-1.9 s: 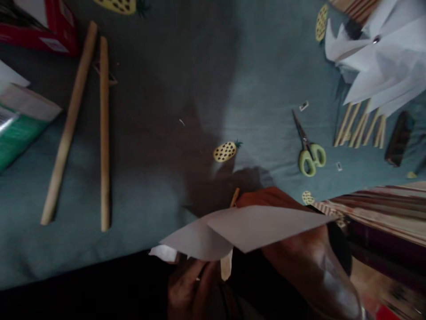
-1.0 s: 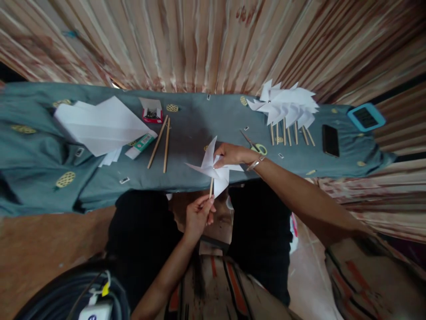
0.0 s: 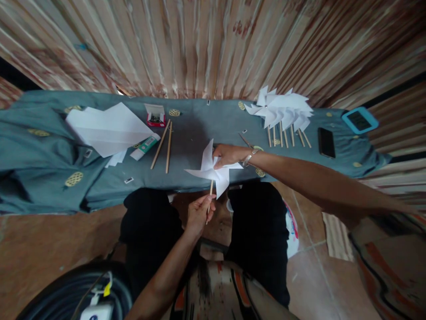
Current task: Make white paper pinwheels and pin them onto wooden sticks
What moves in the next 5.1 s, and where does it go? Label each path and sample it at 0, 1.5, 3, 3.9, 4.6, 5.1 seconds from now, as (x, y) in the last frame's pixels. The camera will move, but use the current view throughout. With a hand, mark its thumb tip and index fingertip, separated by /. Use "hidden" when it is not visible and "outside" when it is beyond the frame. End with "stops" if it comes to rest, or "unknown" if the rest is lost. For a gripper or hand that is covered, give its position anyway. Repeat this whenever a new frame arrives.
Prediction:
white paper pinwheel on a wooden stick: (214, 172) (214, 171) (213, 169) (211, 169) (209, 165) (211, 123)
left hand: (214, 194)/(216, 196) (212, 192)/(217, 198) (212, 192)/(216, 197) (211, 190)/(216, 198) (208, 191)/(212, 195) (210, 154)/(214, 160)
right hand: (216, 169)/(218, 168) (215, 169)/(218, 170) (214, 168)/(217, 165) (213, 167)/(218, 168) (213, 163)/(216, 162) (262, 117)/(266, 108)

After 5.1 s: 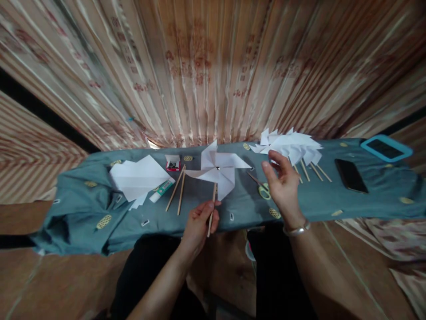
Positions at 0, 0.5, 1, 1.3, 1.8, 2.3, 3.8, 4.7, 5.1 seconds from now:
white paper pinwheel on a wooden stick: (218, 171) (216, 150) (214, 149) (214, 152) (221, 153) (223, 153) (234, 162) (234, 162) (243, 173)
left hand: (217, 200)/(222, 203) (220, 176)/(223, 178) (219, 182)/(216, 178) (218, 185)/(217, 181) (222, 187)/(220, 184) (224, 187)/(222, 183) (229, 198)/(227, 194) (228, 199)/(227, 195) (225, 204)/(226, 202)
right hand: (263, 163)/(266, 154) (217, 192)/(217, 198) (214, 189)/(214, 194) (225, 176)/(226, 174) (231, 166)/(233, 163) (228, 170)/(229, 168) (274, 150)/(246, 154) (265, 151)/(246, 155) (266, 154)/(265, 147)

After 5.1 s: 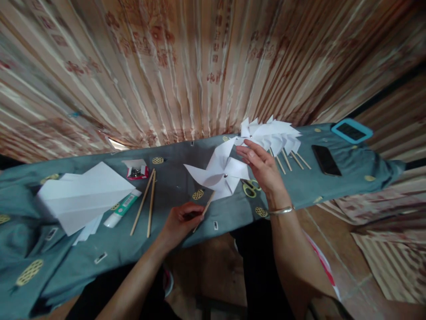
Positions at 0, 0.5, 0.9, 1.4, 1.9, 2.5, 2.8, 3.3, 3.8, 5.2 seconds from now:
white paper pinwheel on a wooden stick: (223, 175) (225, 176) (226, 177) (228, 180) (228, 180) (227, 178) (226, 176) (214, 161) (216, 162) (213, 160)
left hand: (205, 217)/(207, 213) (207, 219)/(209, 216) (208, 220)/(210, 217) (210, 222)/(212, 219) (210, 220)/(213, 218) (210, 220)/(212, 216) (210, 218)/(211, 215) (207, 207)/(206, 201) (207, 207)/(207, 201) (209, 204)/(208, 198)
right hand: (248, 152)/(245, 143) (241, 158)/(241, 145) (237, 165)/(240, 145) (235, 165)/(239, 147) (232, 166)/(235, 151) (232, 165)/(236, 148) (240, 159)/(241, 148) (223, 182)/(222, 168) (221, 182)/(222, 172) (208, 184)/(213, 173)

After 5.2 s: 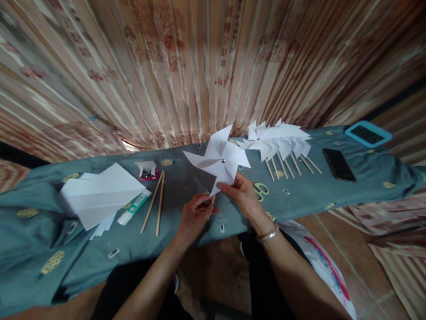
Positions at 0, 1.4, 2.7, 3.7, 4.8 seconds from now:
white paper pinwheel on a wooden stick: (221, 163) (222, 176) (234, 186) stops
left hand: (216, 206)/(215, 200) (201, 200)/(201, 203) (209, 206)/(210, 207) stops
right hand: (216, 186)/(220, 175) (256, 172)/(255, 162) (243, 183)/(245, 164) (243, 181)/(245, 164) (242, 177)/(250, 174)

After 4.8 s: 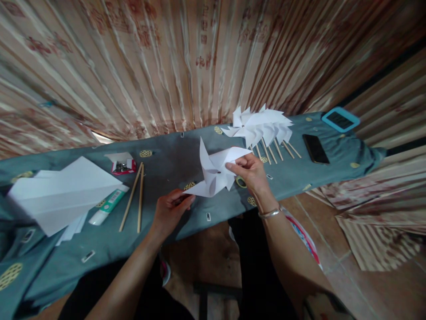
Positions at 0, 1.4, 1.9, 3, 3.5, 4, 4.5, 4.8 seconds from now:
white paper pinwheel on a wooden stick: (217, 173) (215, 168) (212, 164) (207, 163) (205, 162) (203, 160) (198, 157) (195, 157)
left hand: (195, 198)/(195, 198) (195, 198)/(197, 193) (196, 198)/(197, 192) (200, 200)/(198, 191) (201, 200)/(198, 192) (201, 199)/(198, 190) (196, 196)/(194, 186) (194, 196)/(192, 187)
right hand: (226, 165)/(234, 161) (223, 163)/(234, 169) (221, 164)/(224, 158) (215, 168)/(215, 162) (211, 169)/(211, 163) (203, 175)/(204, 169) (203, 176)/(203, 173) (223, 165)/(225, 164)

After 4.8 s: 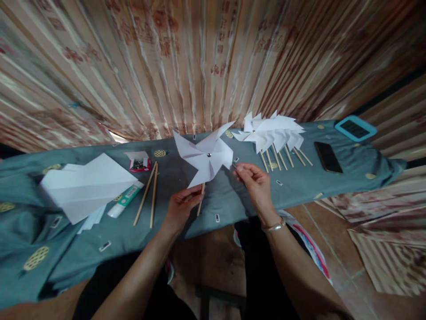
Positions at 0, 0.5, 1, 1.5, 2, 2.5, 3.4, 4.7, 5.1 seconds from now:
white paper pinwheel on a wooden stick: (208, 158) (211, 161) (208, 159) (205, 157) (205, 158) (202, 157) (198, 147) (209, 160) (204, 159)
left hand: (206, 195)/(204, 187) (208, 198)/(205, 190) (207, 198)/(204, 189) (206, 197)/(204, 188) (206, 198)/(204, 188) (205, 196)/(201, 188) (203, 194)/(200, 188) (205, 205)/(204, 198) (202, 203)/(201, 196)
right hand: (236, 168)/(237, 166) (235, 165)/(240, 154) (230, 170)/(236, 158) (222, 175)/(227, 164) (213, 182)/(217, 170) (212, 185)/(213, 176) (194, 208)/(192, 205) (239, 169)/(244, 158) (230, 174)/(235, 163)

